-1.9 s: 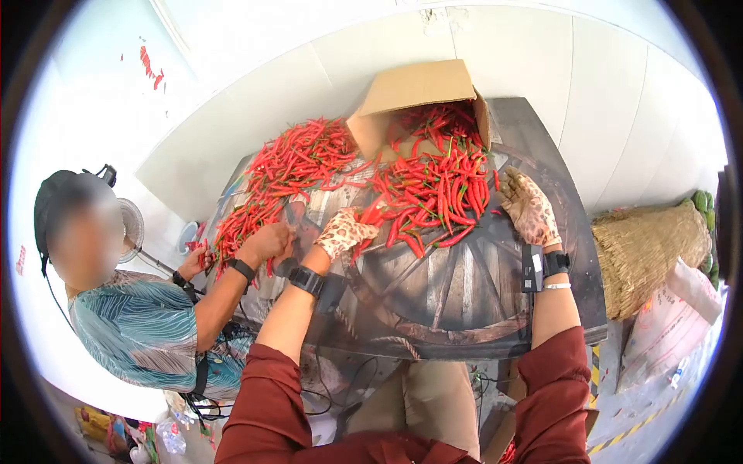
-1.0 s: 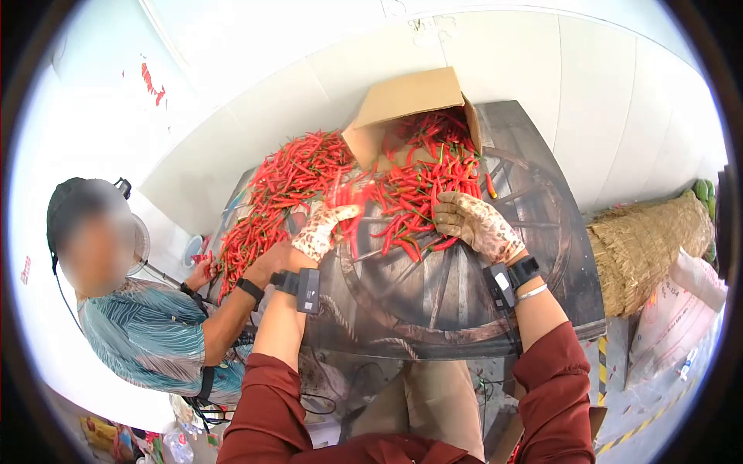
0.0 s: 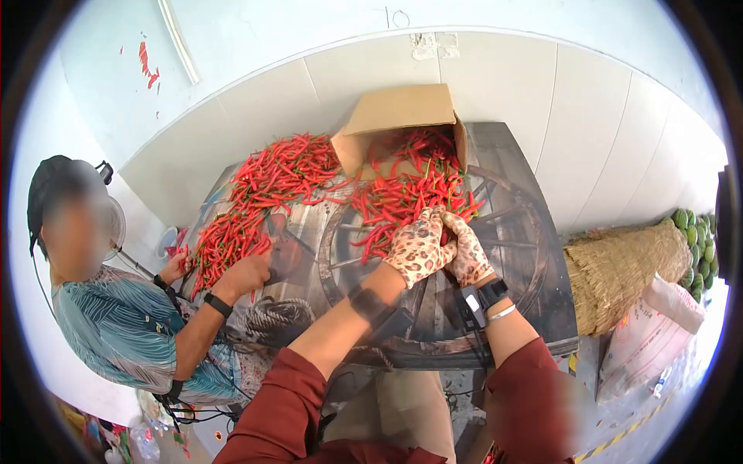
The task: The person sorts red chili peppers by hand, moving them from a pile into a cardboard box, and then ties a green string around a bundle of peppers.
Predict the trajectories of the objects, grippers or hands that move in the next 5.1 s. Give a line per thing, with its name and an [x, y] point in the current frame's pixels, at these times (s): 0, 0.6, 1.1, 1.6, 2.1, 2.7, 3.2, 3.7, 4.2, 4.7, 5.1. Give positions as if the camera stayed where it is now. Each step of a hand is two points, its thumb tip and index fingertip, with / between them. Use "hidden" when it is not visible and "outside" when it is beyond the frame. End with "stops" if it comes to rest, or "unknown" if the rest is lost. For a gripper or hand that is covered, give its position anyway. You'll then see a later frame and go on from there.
large bunch of red chili peppers: [455, 216] [484, 210] [487, 210] [485, 209] [487, 211] [486, 210] [485, 208] [485, 209] [484, 209] [484, 209] [472, 216]
handful of red chili peppers: hidden hidden hidden hidden [357, 271] [381, 255] [359, 253] [373, 247] [354, 240] [358, 235] [376, 213]
left hand: [451, 245]/[437, 212] [378, 242]/[364, 216] [365, 249]/[354, 234] [343, 248]/[338, 240] [346, 267]/[354, 255] [374, 268]/[379, 247] [357, 269]/[357, 245] [366, 260]/[363, 237] [352, 252]/[341, 236] [356, 245]/[348, 227] [383, 226]/[385, 211]
right hand: [446, 216]/[436, 212] [478, 203]/[470, 201] [487, 200]/[479, 200] [487, 201]/[479, 200] [488, 201]/[481, 200] [486, 202]/[478, 200] [485, 201]/[474, 197] [485, 201]/[474, 198] [483, 202]/[472, 199] [483, 202]/[473, 199] [468, 212]/[460, 212]

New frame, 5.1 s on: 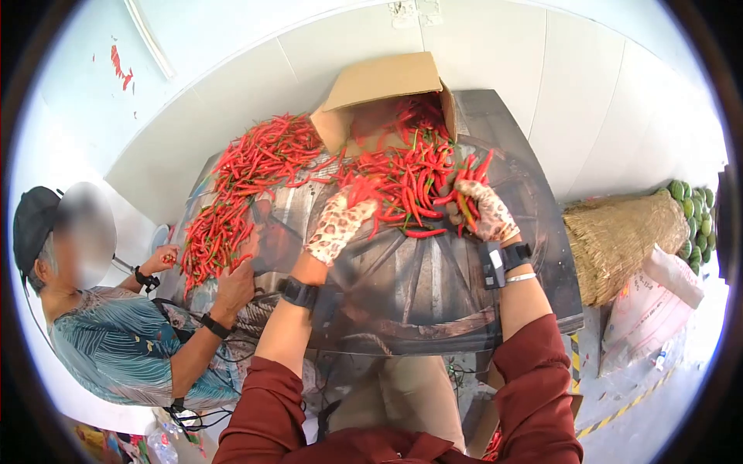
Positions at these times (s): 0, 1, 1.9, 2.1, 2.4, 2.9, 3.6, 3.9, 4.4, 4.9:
large bunch of red chili peppers: [468, 188] [449, 181] [454, 192] [455, 193] [443, 194] [438, 198] [507, 256] [591, 366] [543, 362] hidden
left hand: [372, 204]/[374, 187] [450, 218]/[431, 181] [436, 218]/[410, 180] [412, 218]/[397, 187] [427, 220]/[419, 190] [428, 227]/[422, 196] [397, 210]/[407, 202] [401, 210]/[409, 199] [405, 210]/[410, 201] [403, 223]/[407, 203]
right hand: [463, 183]/[454, 184] [441, 188]/[437, 177] [453, 181]/[441, 177] [452, 184]/[442, 183] [440, 191]/[432, 183] [439, 196]/[428, 186] [517, 247]/[505, 226] [599, 370]/[601, 342] [535, 361]/[543, 357] [520, 360]/[520, 360]

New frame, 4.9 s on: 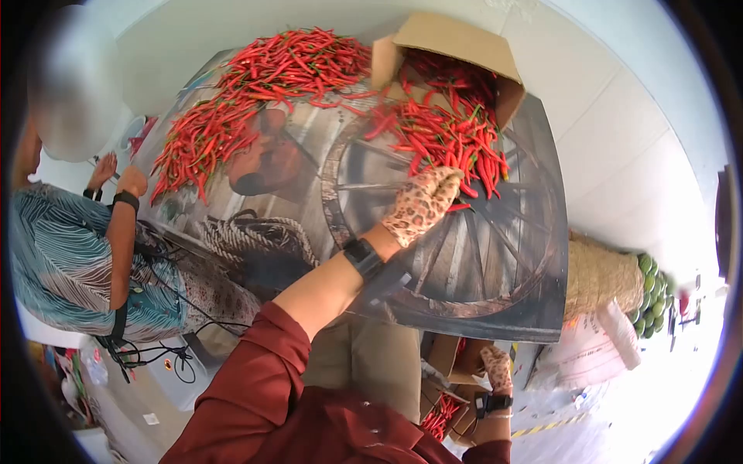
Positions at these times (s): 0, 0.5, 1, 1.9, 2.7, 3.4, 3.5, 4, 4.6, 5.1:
heap of red chili peppers: [339, 64] [339, 64] [331, 54] [330, 75] [324, 107] [352, 115] stops
left hand: [447, 191]/[460, 174] [435, 150]/[436, 132] [360, 63]/[350, 41] [363, 74]/[352, 57] [329, 126]/[298, 90] [376, 152]/[357, 111] [379, 169]/[358, 119] [388, 143]/[378, 110] [377, 156]/[384, 139] [380, 152]/[387, 145]
right hand: [483, 353]/[482, 353] [502, 208]/[492, 207] [488, 168]/[470, 178] [473, 171]/[459, 175] [474, 173]/[461, 175] [472, 176]/[461, 175] [472, 175]/[461, 174] [474, 175]/[461, 174] [527, 178]/[521, 169] [479, 149]/[478, 135]

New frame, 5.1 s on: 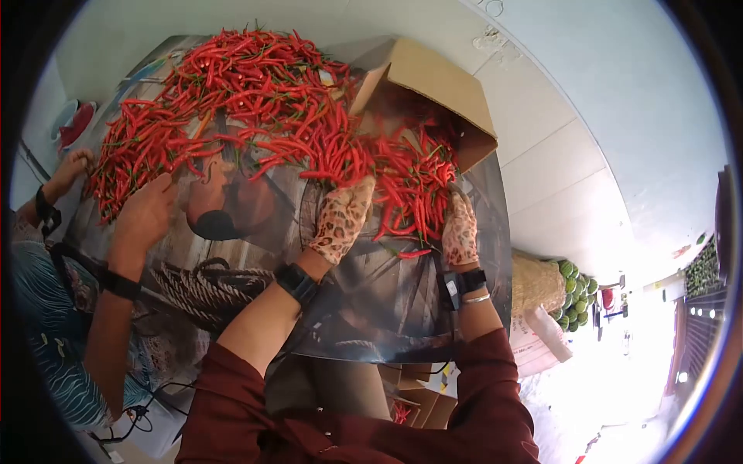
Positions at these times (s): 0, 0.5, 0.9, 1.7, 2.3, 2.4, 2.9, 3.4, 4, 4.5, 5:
small bunch of red chili peppers: hidden hidden hidden [461, 228] [457, 239] [455, 241] [457, 227] [450, 241] [470, 246] stops
right hand: [453, 199]/[452, 185] [440, 146]/[444, 136] [443, 167]/[440, 155] [474, 232]/[472, 229] [463, 247]/[465, 228] [459, 251]/[461, 235] [456, 221]/[456, 219] [446, 232]/[449, 217] [475, 239]/[472, 228] [473, 236]/[480, 233] [474, 237]/[475, 233]

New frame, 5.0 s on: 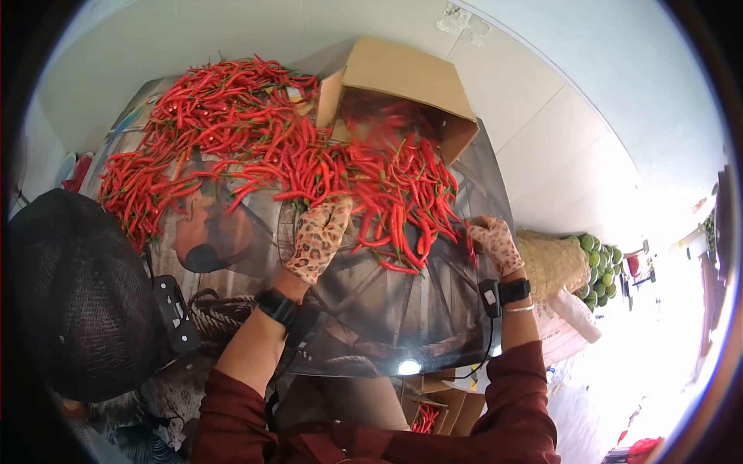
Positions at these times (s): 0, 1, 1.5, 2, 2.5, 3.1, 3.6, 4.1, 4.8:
small bunch of red chili peppers: [470, 241] [446, 240] [431, 242] [462, 227] [480, 218] [451, 218] [448, 223] [475, 254] [506, 379]
right hand: [469, 232]/[470, 227] [448, 251]/[437, 234] [432, 259]/[423, 250] [452, 233]/[452, 220] [474, 220]/[474, 220] [441, 231]/[455, 199] [442, 239]/[449, 220] [471, 275]/[471, 258] [497, 389]/[504, 379]

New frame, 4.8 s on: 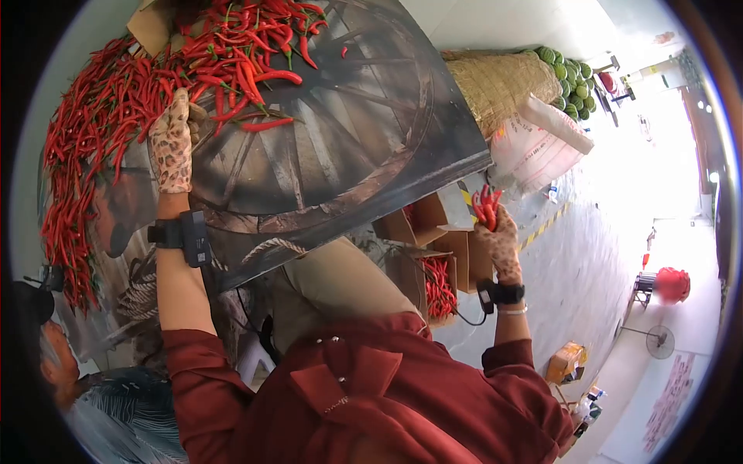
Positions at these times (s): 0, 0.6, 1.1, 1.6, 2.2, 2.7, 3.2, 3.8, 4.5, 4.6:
left hand: [182, 99]/[197, 111] [186, 114]/[188, 99] [189, 109]/[193, 101] [193, 111]/[196, 98] [185, 104]/[195, 107] [196, 113]/[199, 100] [194, 112]/[196, 97] [189, 110]/[182, 96] [175, 156]/[162, 127] [177, 166]/[162, 136]
right hand: [479, 223]/[484, 208] [443, 205]/[450, 191] [380, 126]/[372, 106] [259, 36]/[265, 5] [300, 27]/[301, 7] [365, 4]/[350, 10] outside/[345, 4] [355, 2]/[342, 9] [349, 3]/[338, 7] [348, 4]/[338, 8]

